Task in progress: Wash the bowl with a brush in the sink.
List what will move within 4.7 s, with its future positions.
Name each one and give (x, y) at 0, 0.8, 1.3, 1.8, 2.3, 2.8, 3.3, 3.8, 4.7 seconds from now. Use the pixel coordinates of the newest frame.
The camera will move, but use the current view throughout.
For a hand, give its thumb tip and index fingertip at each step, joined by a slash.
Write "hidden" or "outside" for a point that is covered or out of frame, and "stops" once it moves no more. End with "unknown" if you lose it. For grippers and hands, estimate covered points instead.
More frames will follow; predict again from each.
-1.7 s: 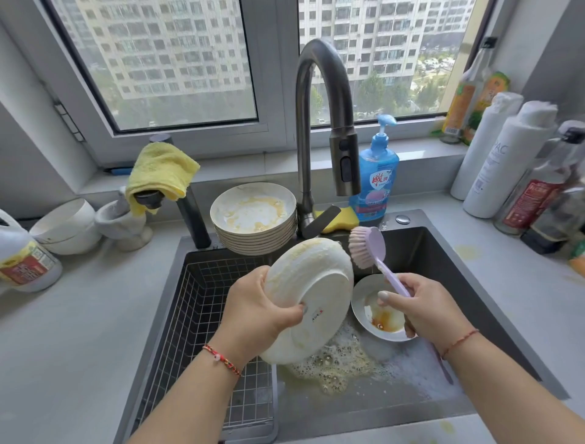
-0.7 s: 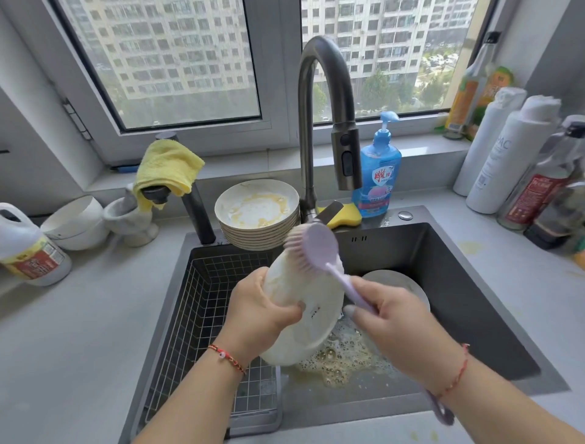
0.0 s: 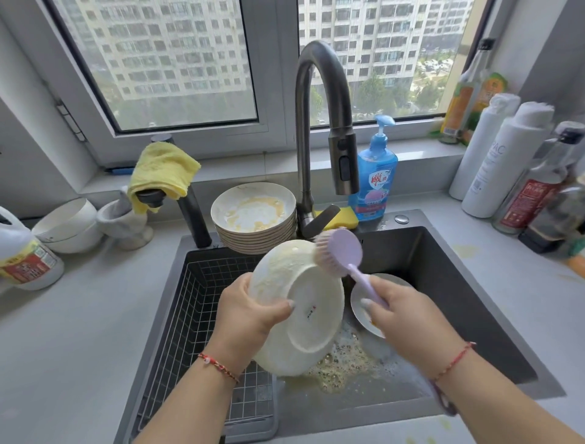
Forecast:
white shallow bowl: (298, 308) (286, 293) (284, 285) (286, 276) (271, 233) (256, 206) (257, 198) (258, 201) (264, 202)
purple dish brush: (367, 286) (351, 318) (357, 309) (347, 319) (388, 303) (394, 306) (404, 308) (412, 305) (456, 315)
left hand: (297, 307)/(277, 284) (279, 283)/(263, 267) (277, 278)/(261, 261) (277, 269)/(260, 254) (280, 249)/(262, 225) (254, 245)/(248, 227) (256, 236)/(252, 227) (269, 238)/(257, 239) (341, 290)/(341, 285)
right hand: (362, 298)/(344, 274) (359, 324)/(334, 303) (365, 314)/(341, 297) (354, 328)/(332, 294) (394, 317)/(372, 297) (404, 315)/(390, 296) (414, 314)/(404, 293) (418, 317)/(407, 294) (461, 329)/(444, 307)

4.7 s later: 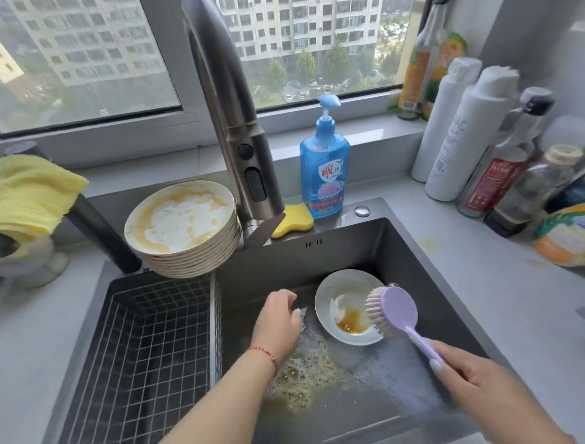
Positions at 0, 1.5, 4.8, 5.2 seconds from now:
white shallow bowl: (352, 307) (350, 297) (284, 352) (306, 353)
purple dish brush: (420, 341) (445, 327) (358, 382) (313, 319)
left hand: (296, 307)/(296, 300) (341, 334)/(338, 318) (229, 320)/(252, 310) (235, 325)/(264, 313)
right hand: (427, 357)/(406, 334) (456, 340)/(435, 319) (373, 382)/(366, 383) (314, 321)/(291, 308)

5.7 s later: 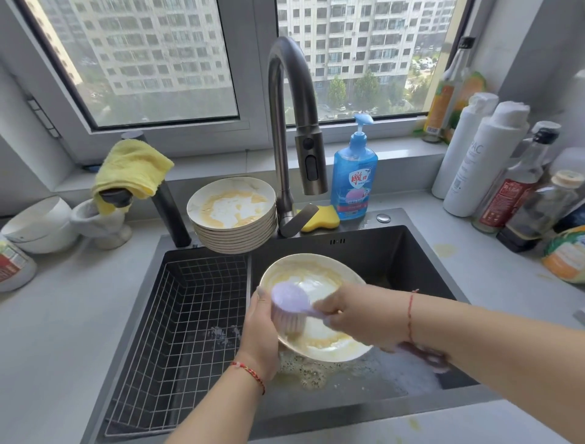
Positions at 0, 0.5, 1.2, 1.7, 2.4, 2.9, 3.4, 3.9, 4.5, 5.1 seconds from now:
white shallow bowl: (315, 307) (303, 304) (309, 302) (311, 302) (334, 306) (317, 296) (302, 311) (300, 313) (295, 273) (317, 306)
purple dish brush: (320, 314) (353, 330) (345, 339) (382, 276) (386, 297) (374, 285) (334, 289) (324, 296) (361, 303) (372, 261)
left hand: (262, 282)/(282, 282) (250, 281)/(268, 280) (254, 280)/(273, 276) (251, 286)/(275, 281) (334, 351)/(326, 315) (313, 325)/(296, 309) (300, 310)/(286, 291) (303, 317)/(289, 290) (299, 285)/(275, 264) (306, 309)/(286, 276)
right hand: (328, 312)/(318, 317) (364, 328)/(347, 332) (337, 332)/(321, 334) (362, 278)/(380, 289) (371, 314)/(371, 313) (365, 268)/(356, 280) (333, 297)/(310, 271) (326, 299)/(298, 276) (331, 298)/(339, 313) (350, 309)/(358, 270)

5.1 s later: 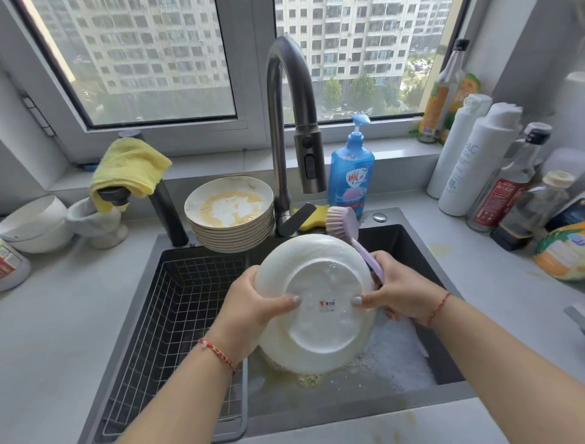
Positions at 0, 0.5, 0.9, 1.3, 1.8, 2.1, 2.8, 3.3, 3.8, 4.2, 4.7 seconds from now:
white shallow bowl: (315, 303) (300, 300) (301, 306) (296, 307) (293, 288) (291, 271) (313, 305) (293, 287) (290, 296) (289, 296) (292, 263)
purple dish brush: (369, 259) (387, 281) (324, 306) (344, 290) (372, 304) (365, 313) (372, 264) (374, 300) (331, 280) (315, 289) (359, 304)
left hand: (305, 306)/(285, 274) (299, 303)/(286, 280) (300, 294)/(286, 279) (297, 307)/(282, 295) (293, 295)/(275, 272) (292, 279)/(268, 255) (303, 312)/(291, 276) (290, 297)/(279, 274) (289, 298)/(275, 288) (285, 299)/(277, 288) (293, 269)/(272, 245)
right hand: (348, 306)/(356, 268) (383, 285)/(372, 268) (325, 319)/(298, 287) (344, 296)/(320, 274) (373, 308)/(357, 303) (336, 304)/(346, 318) (348, 309)/(357, 264) (376, 296)/(359, 282) (334, 292)/(314, 261) (320, 298)/(297, 269) (335, 288)/(337, 305)

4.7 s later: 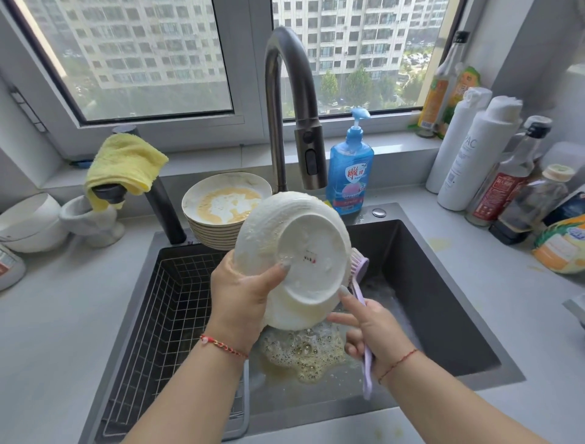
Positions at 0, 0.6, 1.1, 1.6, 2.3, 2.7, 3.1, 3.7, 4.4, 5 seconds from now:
white shallow bowl: (292, 260) (308, 300) (293, 306) (291, 309) (291, 314) (285, 307) (266, 291) (278, 301) (270, 294) (257, 278)
purple dish brush: (360, 300) (370, 259) (388, 273) (317, 301) (331, 284) (370, 281) (357, 302) (327, 290) (320, 278) (316, 326)
left hand: (294, 266)/(273, 242) (301, 307)/(279, 272) (288, 315)/(272, 291) (291, 315)/(275, 295) (292, 317)/(273, 292) (265, 299)/(265, 277) (252, 284)/(251, 267) (270, 292)/(265, 272) (262, 281)/(257, 262) (245, 266)/(244, 263)
right hand: (336, 285)/(339, 302) (348, 300)/(355, 261) (377, 280)/(375, 262) (319, 316)/(296, 287) (335, 294)/(316, 280) (375, 285)/(351, 266) (364, 306)/(345, 281) (335, 295)/(308, 260) (330, 284)/(306, 254) (328, 338)/(301, 307)

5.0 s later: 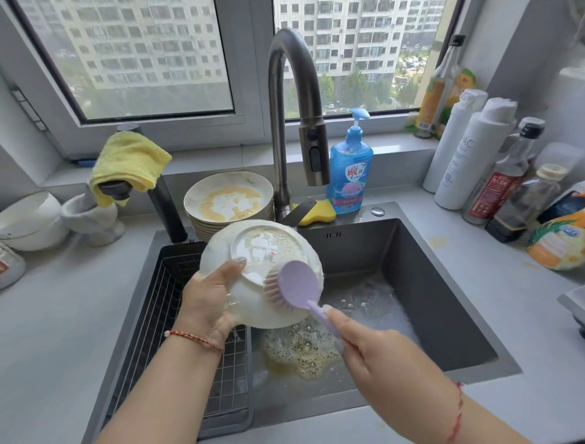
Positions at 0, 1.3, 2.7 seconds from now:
white shallow bowl: (261, 274) (288, 297) (231, 203)
purple dish brush: (323, 318) (330, 258) (363, 298)
left hand: (250, 262)/(248, 259) (292, 300)/(280, 279) (209, 232)/(219, 223)
right hand: (333, 329)/(309, 298) (333, 262)/(308, 243) (371, 309)/(353, 292)

